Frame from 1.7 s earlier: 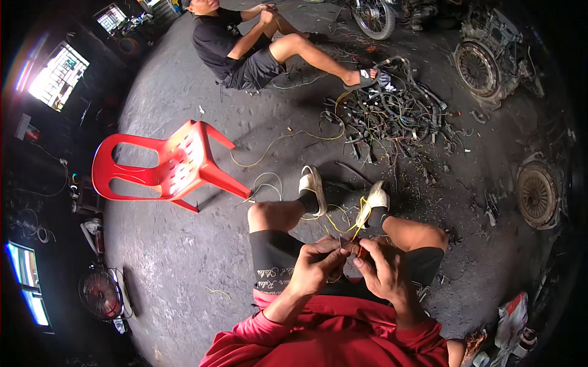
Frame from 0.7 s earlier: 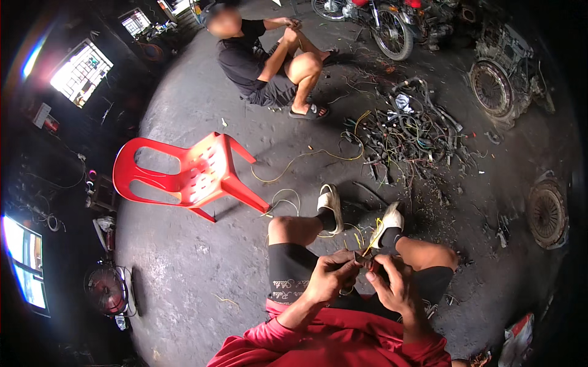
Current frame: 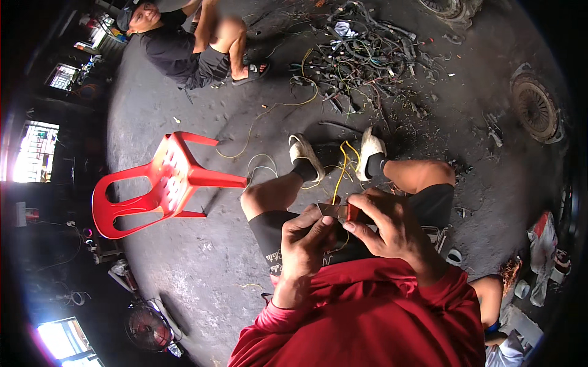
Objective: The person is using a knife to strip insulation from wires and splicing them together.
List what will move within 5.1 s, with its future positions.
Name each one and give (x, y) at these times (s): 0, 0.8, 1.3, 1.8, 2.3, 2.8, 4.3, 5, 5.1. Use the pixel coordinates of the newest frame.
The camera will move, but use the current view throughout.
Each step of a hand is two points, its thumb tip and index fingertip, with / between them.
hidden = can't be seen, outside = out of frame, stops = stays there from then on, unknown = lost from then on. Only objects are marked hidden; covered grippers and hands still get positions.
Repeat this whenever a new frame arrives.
orange utility knife: (351, 213) (371, 197) (345, 221) (376, 195) (344, 220) (343, 224) (339, 224) (368, 194) (356, 209)
yellow wire: (335, 195) (329, 204) (336, 203) (325, 208) (331, 204) (328, 208) stops
left hand: (327, 218)/(335, 208) (320, 222)/(328, 208) (326, 224)/(337, 216) (315, 229)/(324, 214) (321, 228)/(332, 220) (318, 232)/(329, 217) (312, 225)/(321, 214) (306, 226)/(314, 213) (310, 226)/(317, 213)
right hand: (348, 223)/(354, 203) (368, 206)/(373, 192) (344, 233)/(347, 209) (372, 204)/(378, 188) (342, 229)/(347, 208) (341, 237)/(348, 212) (336, 237)/(341, 212) (367, 203)/(371, 185) (354, 222)/(360, 200)

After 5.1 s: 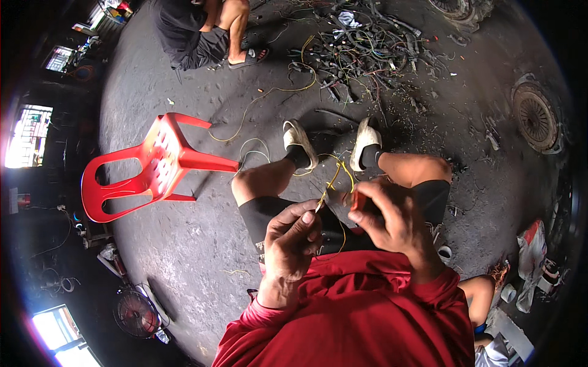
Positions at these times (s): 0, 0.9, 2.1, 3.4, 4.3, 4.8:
orange utility knife: (356, 200) (341, 216) (353, 198) (338, 197) (340, 204) (338, 203)
yellow wire: (322, 198) (310, 193) (339, 175) (328, 176) (325, 184) (326, 182)
left hand: (307, 215)/(314, 201) (312, 210)/(321, 199) (339, 208)/(342, 194) (318, 196)/(328, 194) (313, 202)/(320, 192) (313, 205)/(321, 198)
right hand: (352, 213)/(360, 192) (338, 230)/(345, 206) (345, 201)/(352, 199) (338, 208)/(342, 187) (340, 216)/(344, 195) (338, 215)/(340, 194)

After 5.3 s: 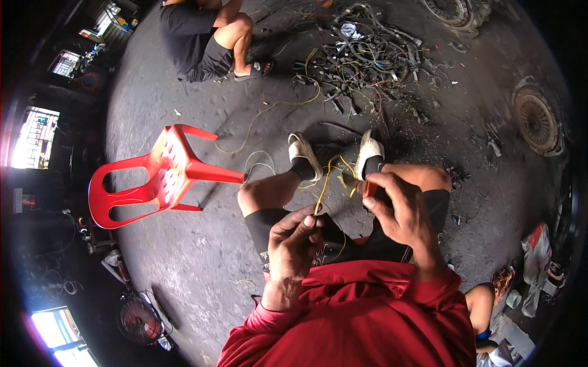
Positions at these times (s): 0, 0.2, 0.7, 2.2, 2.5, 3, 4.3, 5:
orange utility knife: (367, 189) (343, 216) (336, 217) (372, 192) (340, 215) (374, 196) (372, 186) (397, 174)
yellow wire: (321, 198) (323, 196) (326, 198) (319, 199) (327, 196) (344, 195) (351, 197) (373, 183)
left hand: (309, 217)/(316, 206) (309, 215)/(318, 206) (314, 218)/(323, 208) (303, 212)/(312, 202) (311, 213)/(322, 206) (316, 182)/(312, 169) (349, 204)/(355, 205) (355, 209)/(364, 213)
right hand: (368, 197)/(372, 179) (343, 228)/(346, 207) (335, 229)/(338, 207) (371, 197)/(377, 178) (338, 227)/(344, 203) (356, 208)/(359, 205) (354, 193)/(357, 191) (379, 172)/(383, 168)

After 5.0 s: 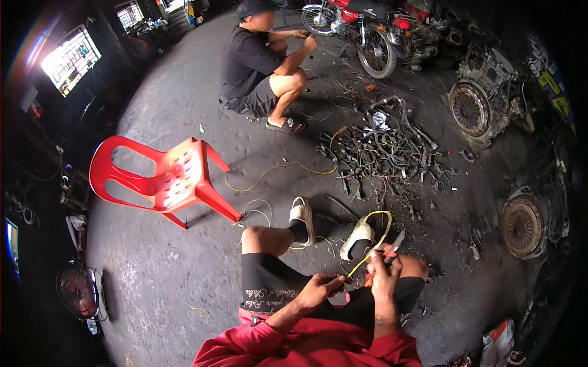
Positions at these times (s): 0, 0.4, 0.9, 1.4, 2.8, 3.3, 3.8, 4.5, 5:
orange utility knife: (387, 257) (429, 248) (451, 252) (431, 244) (446, 238) (444, 233) (435, 232) (400, 238) (359, 250)
yellow wire: (365, 260) (396, 258) (379, 264) (354, 275) (367, 281) (366, 284) (359, 277) (347, 283) (335, 271)
left hand: (343, 278)/(348, 283) (341, 291)/(343, 288) (272, 280)/(276, 277) (229, 313)/(234, 316) (232, 333)/(238, 335) (239, 339)/(243, 338) (240, 333)/(240, 332) (229, 320)/(228, 322) (254, 269)/(254, 258)
right hand: (373, 252)/(377, 250) (422, 237)/(427, 232) (453, 238)/(454, 235) (428, 230)/(430, 228) (448, 226)/(449, 220) (444, 221)/(445, 214) (433, 220)/(435, 214) (393, 231)/(396, 227) (349, 245)/(347, 242)

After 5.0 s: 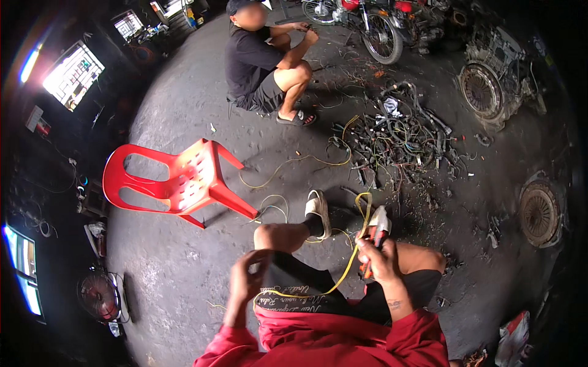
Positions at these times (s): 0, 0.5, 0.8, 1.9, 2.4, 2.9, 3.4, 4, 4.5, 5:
orange utility knife: (373, 243) (369, 240) (359, 253) (355, 270) (354, 268) (357, 272) (354, 270) (354, 272) (361, 263) (351, 269)
yellow wire: (349, 266) (348, 244) (338, 242) (342, 253) (344, 255) (345, 255) (345, 257) (347, 258) (344, 259) (348, 255)
left hand: (270, 266)/(269, 255) (337, 257)/(344, 253) (331, 254)/(338, 251) (329, 266)/(338, 257) (331, 271)/(340, 264) (331, 271)/(342, 264) (332, 273)/(342, 267) (333, 272)/(343, 266) (330, 267)/(340, 263) (328, 270)/(339, 264)
right hand: (363, 238)/(361, 236) (351, 245)/(353, 244) (346, 269)/(355, 250) (352, 279)/(361, 263) (350, 276)/(360, 261) (353, 281)/(363, 267) (349, 279)/(359, 263) (350, 283)/(360, 264) (364, 262)/(373, 248) (346, 278)/(355, 264)

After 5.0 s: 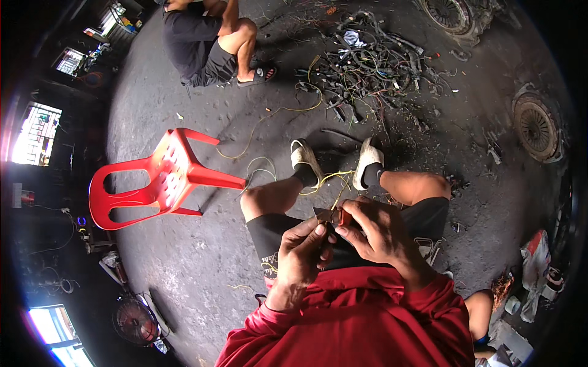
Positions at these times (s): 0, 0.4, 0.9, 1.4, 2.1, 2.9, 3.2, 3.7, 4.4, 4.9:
orange utility knife: (343, 217) (371, 196) (362, 167) (350, 211) (390, 169) (346, 223) (365, 211) (346, 228) (348, 231) (376, 204)
yellow wire: (335, 202) (330, 211) (341, 205) (333, 195) (329, 213) (330, 208) (326, 211) (335, 213) (336, 213) (340, 218)
left hand: (317, 225)/(329, 215) (320, 228)/(326, 212) (337, 234)/(349, 227) (327, 218)/(336, 211) (319, 231)/(328, 221) (321, 234)/(329, 221) (318, 234)/(323, 216) (323, 235)/(334, 223) (322, 236)/(334, 222) (328, 234)/(336, 222)
right hand: (339, 229)/(345, 211) (357, 205)/(361, 196) (344, 174)/(337, 173) (347, 222)/(353, 202) (380, 184)/(388, 172) (346, 229)/(353, 208) (362, 220)/(371, 200) (343, 239)/(351, 218) (345, 243)/(350, 218) (362, 209)/(368, 198)

